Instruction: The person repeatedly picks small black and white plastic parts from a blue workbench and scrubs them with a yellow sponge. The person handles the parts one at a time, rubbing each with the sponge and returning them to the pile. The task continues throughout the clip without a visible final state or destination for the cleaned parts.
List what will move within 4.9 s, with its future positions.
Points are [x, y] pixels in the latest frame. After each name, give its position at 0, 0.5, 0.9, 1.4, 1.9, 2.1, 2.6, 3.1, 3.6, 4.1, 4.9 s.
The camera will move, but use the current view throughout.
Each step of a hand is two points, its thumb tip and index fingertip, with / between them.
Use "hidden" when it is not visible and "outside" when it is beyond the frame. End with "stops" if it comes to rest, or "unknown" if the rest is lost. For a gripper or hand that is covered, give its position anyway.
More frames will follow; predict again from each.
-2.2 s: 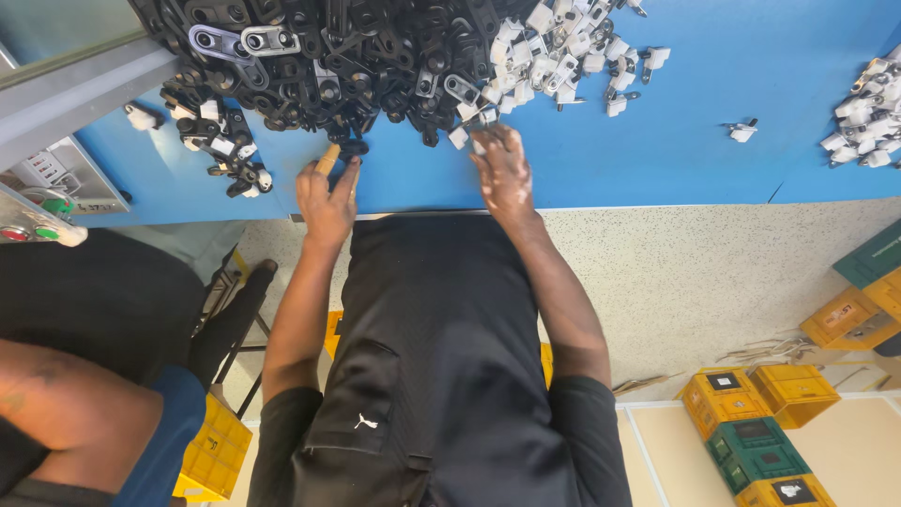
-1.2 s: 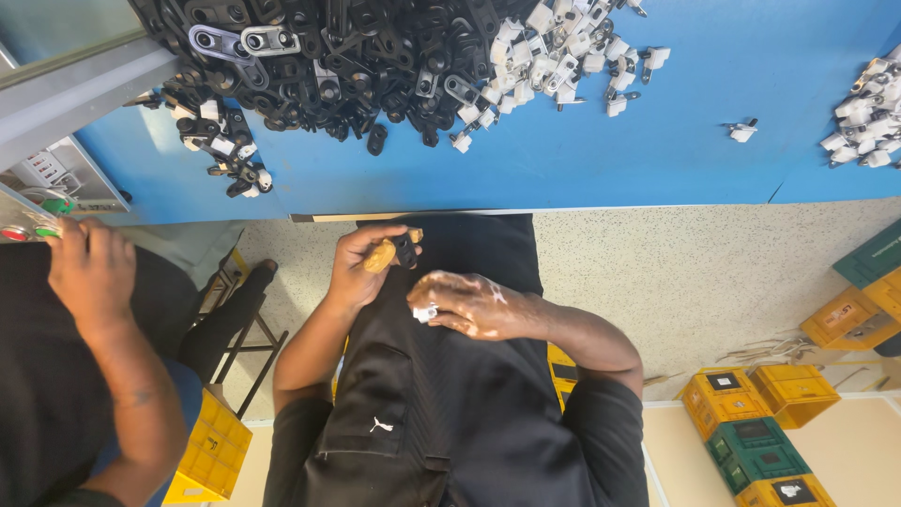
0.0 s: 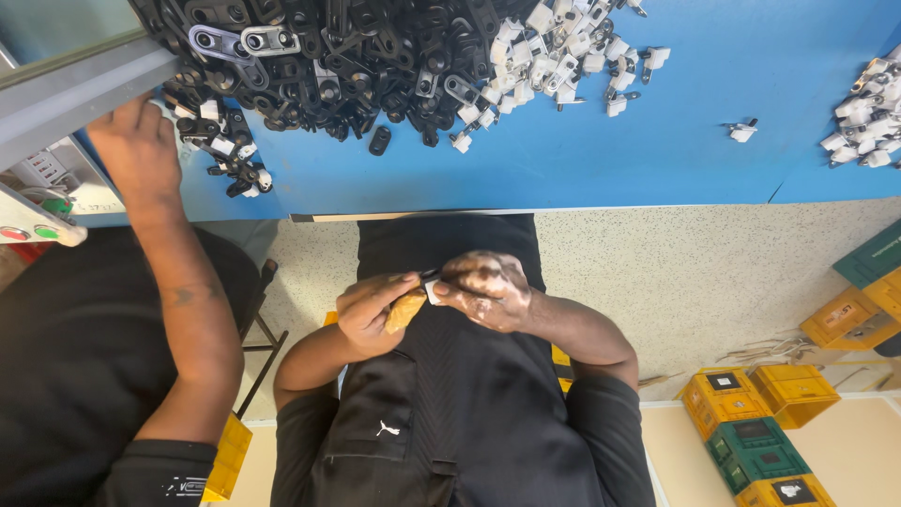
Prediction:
black plastic link: [428, 279] [434, 297] [437, 305] [420, 293] [418, 289] [417, 294] [188, 155] [170, 144] stops
white plastic clip: [435, 292] [445, 319] [456, 328] [432, 313] [423, 302] [420, 310] [205, 161] [189, 145] stops
black plastic link: [380, 139] [380, 139] [380, 139] [380, 139] [380, 139] [380, 139] [380, 139] [380, 139] [398, 187] [413, 272] [429, 289]
white plastic clip: [460, 141] [460, 141] [460, 141] [460, 141] [460, 141] [460, 141] [460, 141] [451, 293] [466, 249] [429, 267] [432, 306]
left hand: [423, 298]/[410, 273] [433, 339]/[423, 291] [425, 331]/[409, 287] [421, 307]/[404, 277] [416, 299]/[394, 291] [410, 299]/[400, 265] [216, 168]/[193, 160] [397, 164]/[394, 157] [412, 187]/[398, 175] [411, 264]/[420, 252] [421, 314]/[408, 274]
right hand: [428, 294]/[438, 288] [447, 313]/[453, 305] [437, 323]/[447, 315] [425, 296]/[440, 298] [422, 287]/[445, 294] [419, 306]/[433, 298] [446, 160]/[456, 136] [460, 299]/[438, 280] [461, 261]/[464, 241] [433, 270]/[438, 265] [431, 309]/[445, 308]

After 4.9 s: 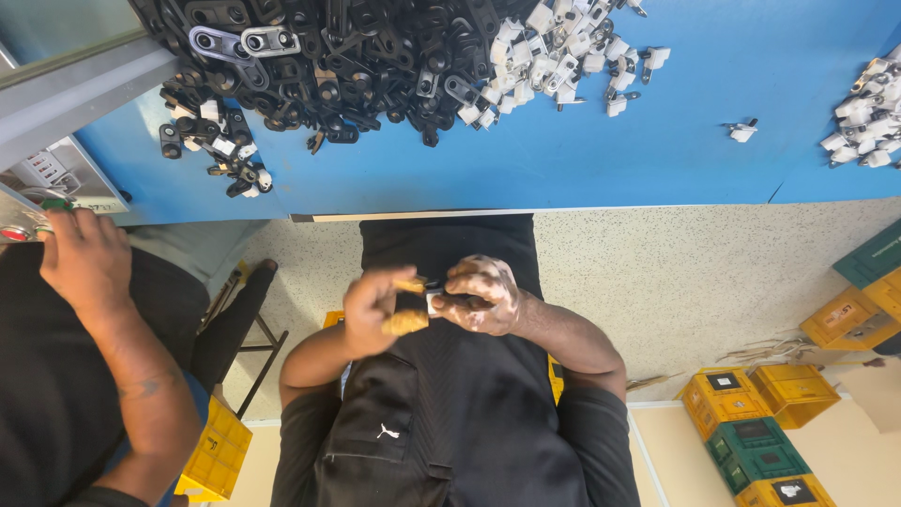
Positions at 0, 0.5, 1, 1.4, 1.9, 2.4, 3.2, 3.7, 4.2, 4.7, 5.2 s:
black plastic link: [431, 287] [437, 307] [443, 304] [425, 280] [406, 254] [389, 232] [177, 151] stops
white plastic clip: [434, 304] [448, 324] [445, 324] [441, 325] [435, 328] [399, 248] [176, 161] stops
black plastic link: hidden hidden hidden hidden hidden [305, 138] [309, 141] [395, 189] [422, 219] [414, 275] [424, 287]
white plastic clip: [486, 117] [486, 117] [486, 117] [486, 117] [486, 117] [486, 117] [494, 119] [490, 163] [479, 200] [461, 236] [434, 292]
left hand: [421, 312]/[409, 272] [427, 332]/[410, 309] [423, 327]/[409, 314] [437, 318]/[425, 285] [422, 338]/[415, 292] [378, 241]/[367, 224] [315, 163]/[309, 149] [387, 195]/[387, 174] [412, 220]/[419, 200] [420, 259]/[426, 256] [425, 300]/[424, 279]
right hand: [432, 307]/[446, 306] [440, 335]/[449, 318] [443, 321]/[451, 307] [430, 322]/[453, 311] [430, 311]/[455, 314] [410, 262]/[406, 235] [488, 126]/[481, 109] [491, 170]/[495, 162] [474, 206]/[478, 194] [439, 279]/[438, 273] [432, 291]/[454, 283]

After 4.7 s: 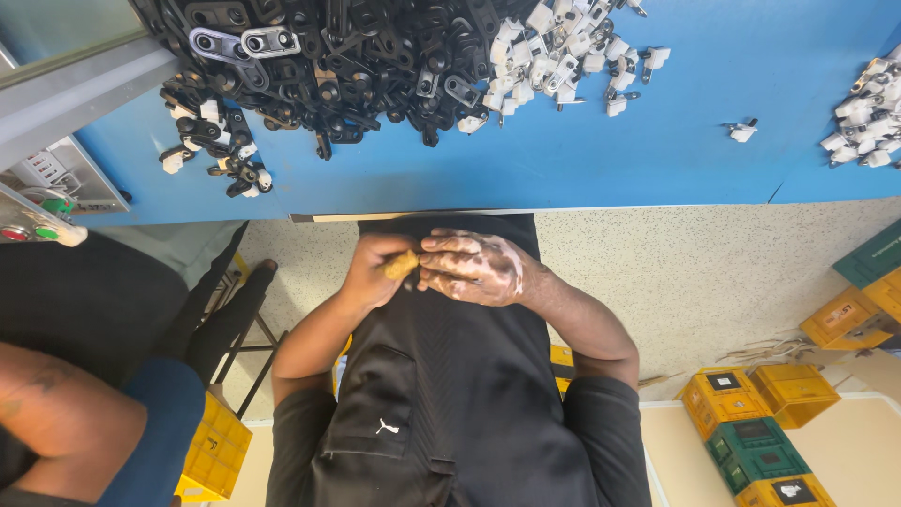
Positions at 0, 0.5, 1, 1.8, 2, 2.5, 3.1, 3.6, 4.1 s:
black plastic link: [412, 276] [423, 289] [440, 293] [435, 302] [436, 298] [435, 294] [418, 301] [402, 307] [337, 202]
white plastic clip: [461, 236] [433, 293] [451, 306] [452, 317] [452, 321] [438, 324] [419, 328] [416, 322] [351, 208]
left hand: [418, 260]/[425, 257] [424, 301]/[422, 281] [431, 321]/[412, 284] [428, 326]/[412, 292] [427, 317]/[415, 293] [407, 327]/[396, 300] [412, 325]/[387, 296] [405, 330]/[383, 321] [338, 222]/[319, 215]
right hand: [438, 280]/[437, 274] [431, 293]/[453, 284] [445, 302]/[452, 295] [449, 312]/[456, 304] [444, 323]/[447, 305] [439, 307]/[450, 305] [420, 310]/[413, 289] [414, 305]/[432, 310] [452, 221]/[453, 213]

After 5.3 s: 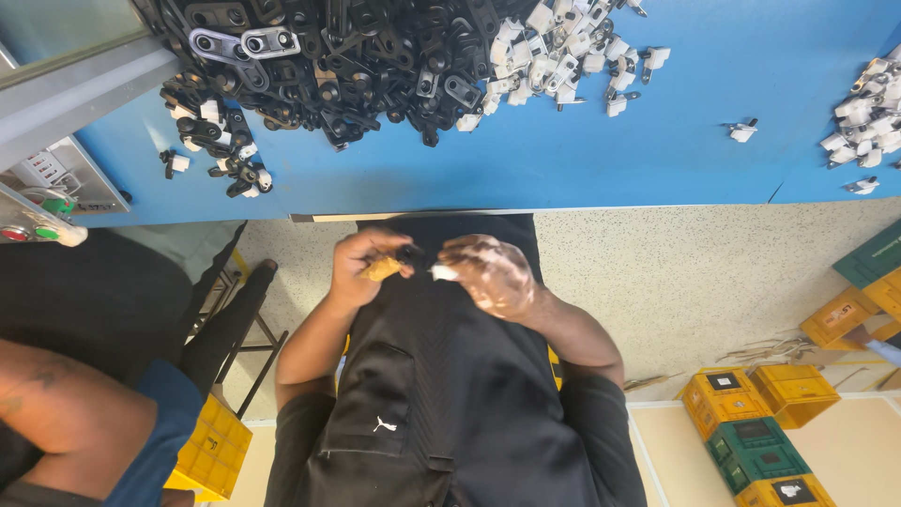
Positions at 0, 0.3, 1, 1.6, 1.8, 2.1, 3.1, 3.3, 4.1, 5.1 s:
black plastic link: [414, 258] [403, 291] [415, 305] [425, 300] [409, 309] [413, 314] [423, 292] [427, 311] [409, 307] hidden
white plastic clip: [443, 270] [415, 297] [423, 301] [430, 304] [428, 317] [429, 314] [434, 303] [439, 325] [433, 323] [425, 329]
left hand: [400, 260]/[404, 239] [403, 274]/[414, 264] [415, 304]/[422, 280] [425, 310]/[420, 299] [417, 324]/[413, 293] [409, 323]/[418, 302] [424, 307]/[405, 289] [421, 330]/[407, 308] [411, 339]/[396, 303] [407, 331]/[401, 302]
right hand: [445, 273]/[449, 258] [426, 305]/[426, 305] [431, 316]/[429, 313] [436, 293]/[458, 289] [429, 312]/[447, 312] [438, 336]/[424, 328] [429, 311]/[444, 302] [433, 331]/[443, 312] [428, 322]/[442, 302] [422, 325]/[427, 319]

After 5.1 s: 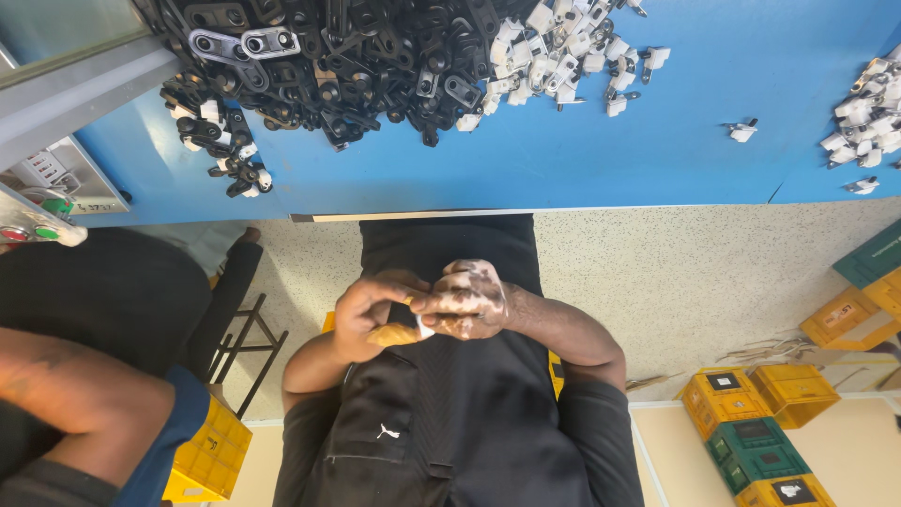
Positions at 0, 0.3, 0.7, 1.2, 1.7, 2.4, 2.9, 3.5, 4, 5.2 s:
black plastic link: hidden hidden [400, 304] [404, 293] [419, 306] [423, 314] [423, 308] [398, 281] [182, 130] [182, 130]
white plastic clip: [425, 328] [417, 327] [406, 321] [413, 310] [426, 329] [428, 339] [426, 335] [406, 295] hidden hidden
black plastic link: [429, 134] [429, 134] [429, 134] [429, 134] [429, 134] [429, 134] [429, 134] [429, 134] [429, 134] [443, 236]
white plastic clip: [621, 82] [621, 82] [621, 82] [621, 82] [621, 82] [621, 82] [621, 82] [621, 82] [621, 82] [502, 284]
left hand: [406, 330]/[401, 301] [400, 326]/[390, 302] [368, 302]/[367, 288] [341, 291]/[361, 273] [348, 294]/[377, 281] [331, 310]/[375, 297] [370, 314]/[382, 273] [383, 287]/[373, 243] [336, 187]/[329, 178] [426, 236]/[443, 216]
right hand: [422, 324]/[426, 318] [411, 326]/[427, 316] [406, 340]/[408, 311] [413, 331]/[422, 296] [424, 344]/[437, 311] [428, 356]/[439, 324] [427, 351]/[437, 321] [415, 318]/[415, 272] [553, 102]/[577, 88] [502, 303]/[488, 289]

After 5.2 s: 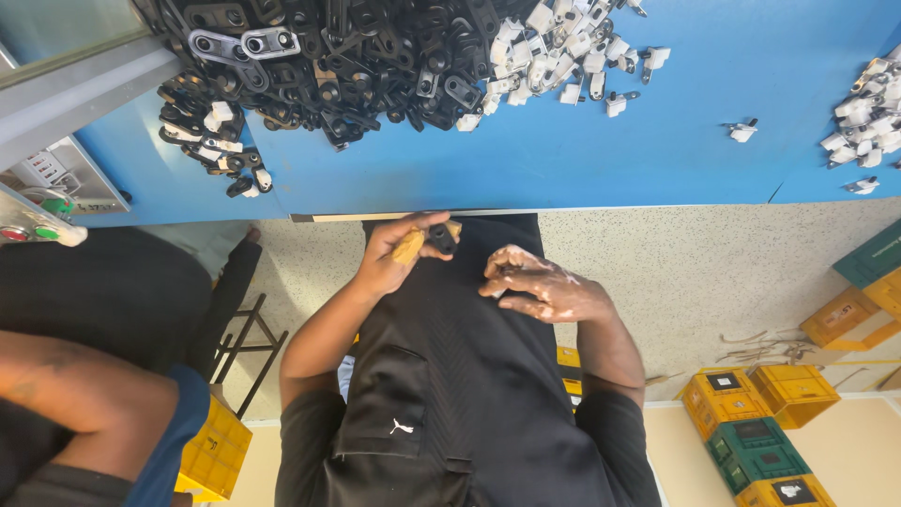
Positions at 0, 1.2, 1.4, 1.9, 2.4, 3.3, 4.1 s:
black plastic link: [441, 238] [412, 313] [419, 308] [424, 292] [427, 301] [426, 288] [405, 307]
white plastic clip: [500, 286] hidden hidden [423, 310] [439, 322] [450, 306] [414, 327]
left hand: [423, 238]/[440, 218] [423, 296]/[424, 289] [420, 308]/[417, 289] [415, 311]/[403, 282] [420, 338]/[412, 294] [409, 305]/[394, 294] [397, 330]/[379, 314]
right hand: [500, 304]/[486, 291] [437, 316]/[430, 311] [430, 301]/[430, 299] [421, 313]/[429, 313] [438, 315]/[449, 307] [431, 302]/[451, 289] [409, 337]/[424, 318]

